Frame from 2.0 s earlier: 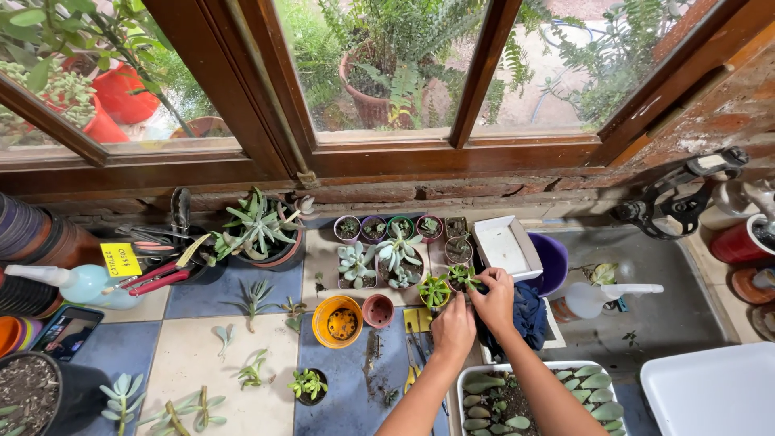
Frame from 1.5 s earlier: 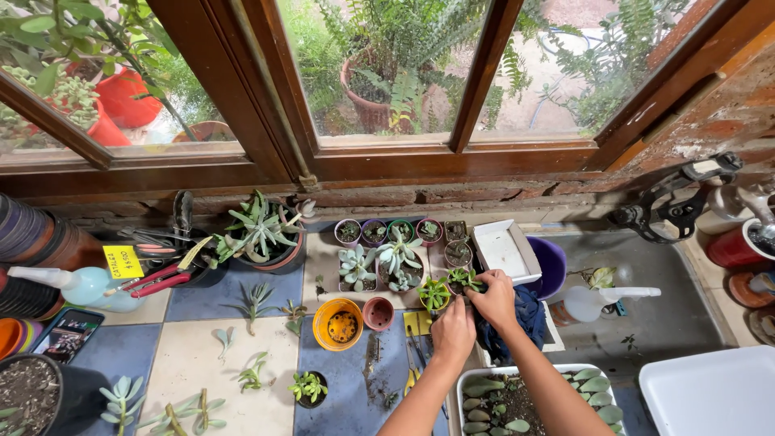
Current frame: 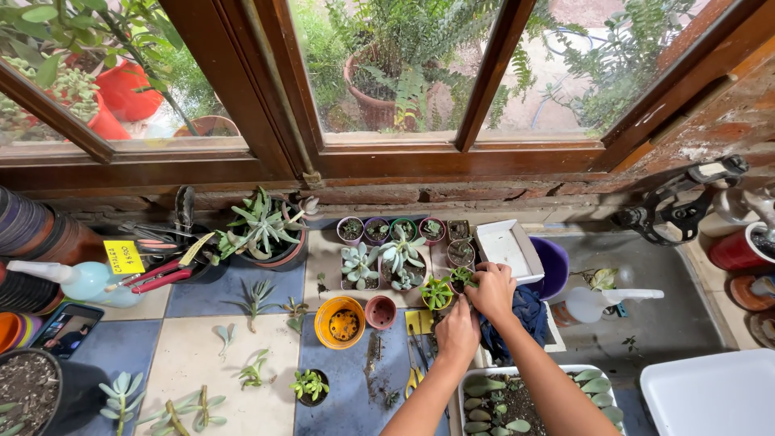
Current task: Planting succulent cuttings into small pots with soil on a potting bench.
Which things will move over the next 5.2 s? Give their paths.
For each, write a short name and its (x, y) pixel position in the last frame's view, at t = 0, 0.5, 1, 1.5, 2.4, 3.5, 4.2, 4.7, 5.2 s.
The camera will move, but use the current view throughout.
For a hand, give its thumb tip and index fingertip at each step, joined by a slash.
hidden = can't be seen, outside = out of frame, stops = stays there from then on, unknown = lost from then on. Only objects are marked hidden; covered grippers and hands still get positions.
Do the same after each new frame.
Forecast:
right hand: (469, 288)/(470, 287) (464, 286)/(471, 282) (465, 285)/(471, 283) (472, 286)/(469, 284) (485, 290)/(474, 283) (469, 289)/(474, 284) (468, 287)/(473, 284) (483, 283)/(474, 279) (476, 277)/(473, 275)

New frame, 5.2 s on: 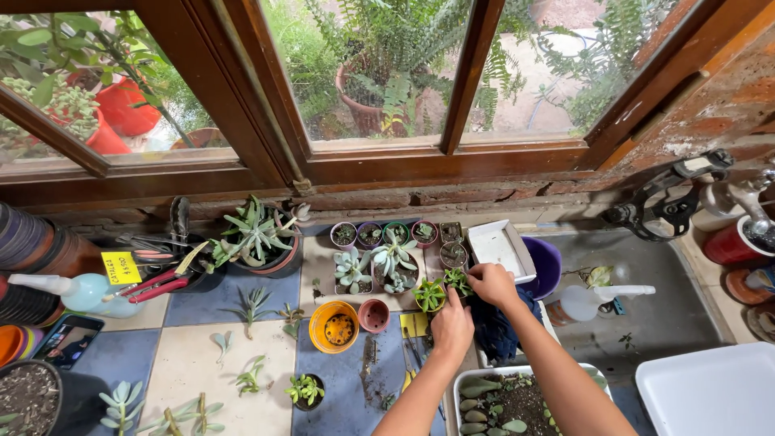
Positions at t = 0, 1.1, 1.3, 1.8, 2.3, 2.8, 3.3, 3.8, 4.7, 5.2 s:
left hand: (469, 309)/(449, 287) (468, 312)/(458, 296) (464, 315)/(455, 299) (455, 309)/(452, 293) (458, 307)/(455, 298) (471, 310)/(454, 279) (465, 305)/(446, 283) (463, 307)/(452, 295) (464, 310)/(455, 293) (462, 308)/(461, 306)
right hand: (469, 276)/(467, 274) (473, 279)/(468, 275) (462, 271)/(463, 270) (453, 283)/(453, 275) (458, 274)/(458, 271) (466, 271)/(466, 266) (466, 271)/(466, 266) (460, 276)/(459, 268) (451, 279)/(452, 273) (465, 279)/(462, 277)

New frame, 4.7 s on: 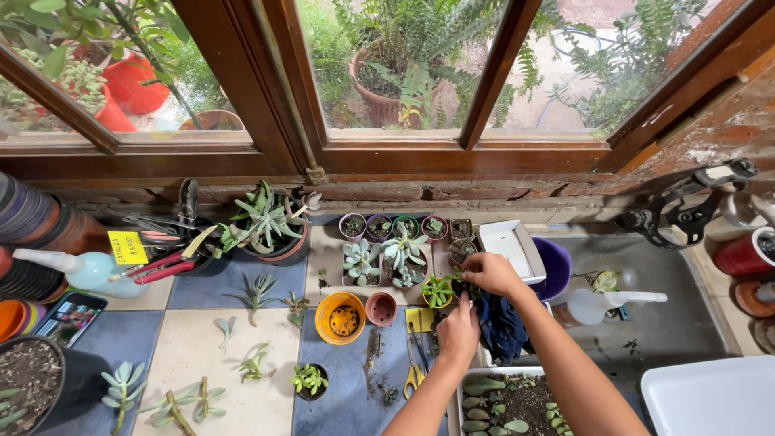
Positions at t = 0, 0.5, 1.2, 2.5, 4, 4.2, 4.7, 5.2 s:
small purple pot with succulent: (466, 287) (469, 287) (478, 306) (345, 403) (331, 413) stops
small green succulent cutting: (460, 276) (468, 274) (516, 275) (406, 372) (343, 391) stops
left hand: (473, 308)/(465, 291) (470, 306)/(469, 303) (481, 324)/(479, 324) (339, 427)/(340, 414) (335, 393)/(339, 385) stops
right hand: (462, 276)/(462, 270) (475, 277)/(471, 274) (525, 278)/(517, 271) (412, 378)/(404, 371) (347, 392)/(346, 383) (345, 393)/(344, 386) stops

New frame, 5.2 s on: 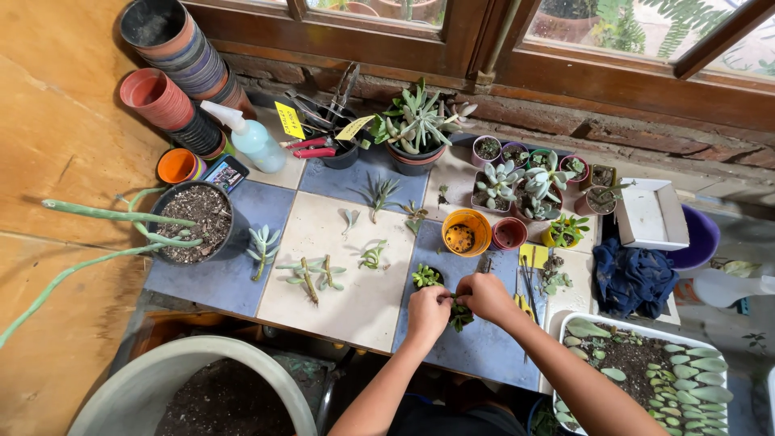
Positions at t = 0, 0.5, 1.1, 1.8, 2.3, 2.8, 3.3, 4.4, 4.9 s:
left hand: (450, 298)/(451, 294) (452, 299)/(452, 294) (452, 302)/(448, 293) (443, 313)/(438, 303) (446, 309)/(439, 303) (443, 308)/(440, 300) (443, 308)/(441, 300) (445, 309)/(438, 305) (443, 319)/(438, 312)
right hand: (459, 301)/(456, 295) (459, 300)/(462, 291) (461, 300)/(463, 285) (477, 305)/(476, 290) (464, 304)/(468, 295) (461, 299)/(460, 291) (459, 302)/(461, 294) (467, 304)/(463, 295) (471, 307)/(462, 305)

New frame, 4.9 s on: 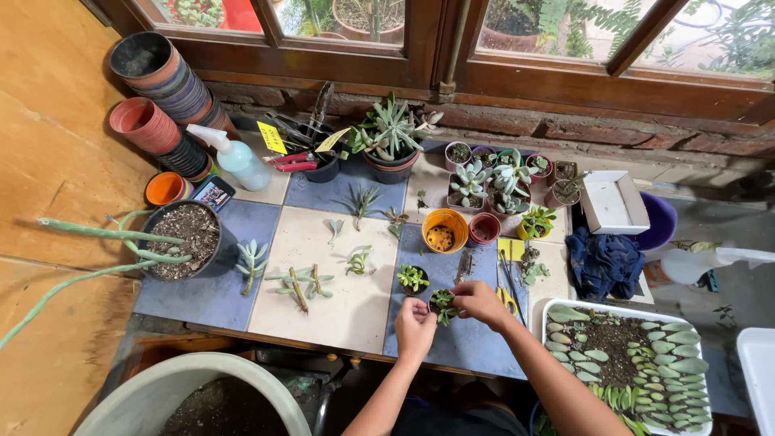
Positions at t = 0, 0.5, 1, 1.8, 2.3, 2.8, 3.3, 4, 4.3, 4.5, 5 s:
small green succulent cutting: (444, 299) (444, 306) (443, 304) (444, 308) (447, 311) (450, 312) (477, 303) (466, 300) (465, 301) (464, 298) (468, 290)
left hand: (431, 317)/(426, 310) (441, 312)/(437, 308) (438, 315)/(433, 309) (440, 317)/(437, 313) (442, 314)/(439, 314) (433, 319)/(435, 312) (441, 333)/(444, 306) (433, 324)/(434, 310) (432, 318)/(431, 306) (436, 323)/(434, 311) (459, 333)/(458, 317)
right hand: (457, 301)/(448, 301) (453, 316)/(453, 298) (449, 307)/(451, 299) (452, 316)/(454, 305) (444, 326)/(450, 303) (455, 315)/(451, 307) (486, 309)/(468, 293) (466, 305)/(470, 306) (465, 309)/(460, 307) (461, 305)/(463, 308) (467, 296)/(469, 300)

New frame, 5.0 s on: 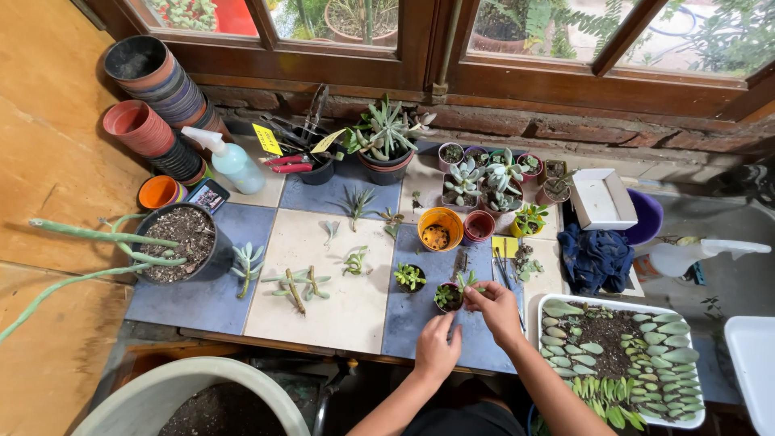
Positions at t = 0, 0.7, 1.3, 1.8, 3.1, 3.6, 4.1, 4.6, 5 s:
left hand: (458, 326)/(457, 310) (467, 284)/(461, 276) (463, 279)/(470, 275) (467, 287)/(473, 284) (436, 311)/(431, 313) (452, 313)/(452, 316) stops
right hand: (466, 289)/(468, 293) (465, 292)/(469, 289) (474, 289)/(476, 273) (462, 295)/(464, 282) (465, 292)/(463, 281) (465, 296)/(465, 286) stops

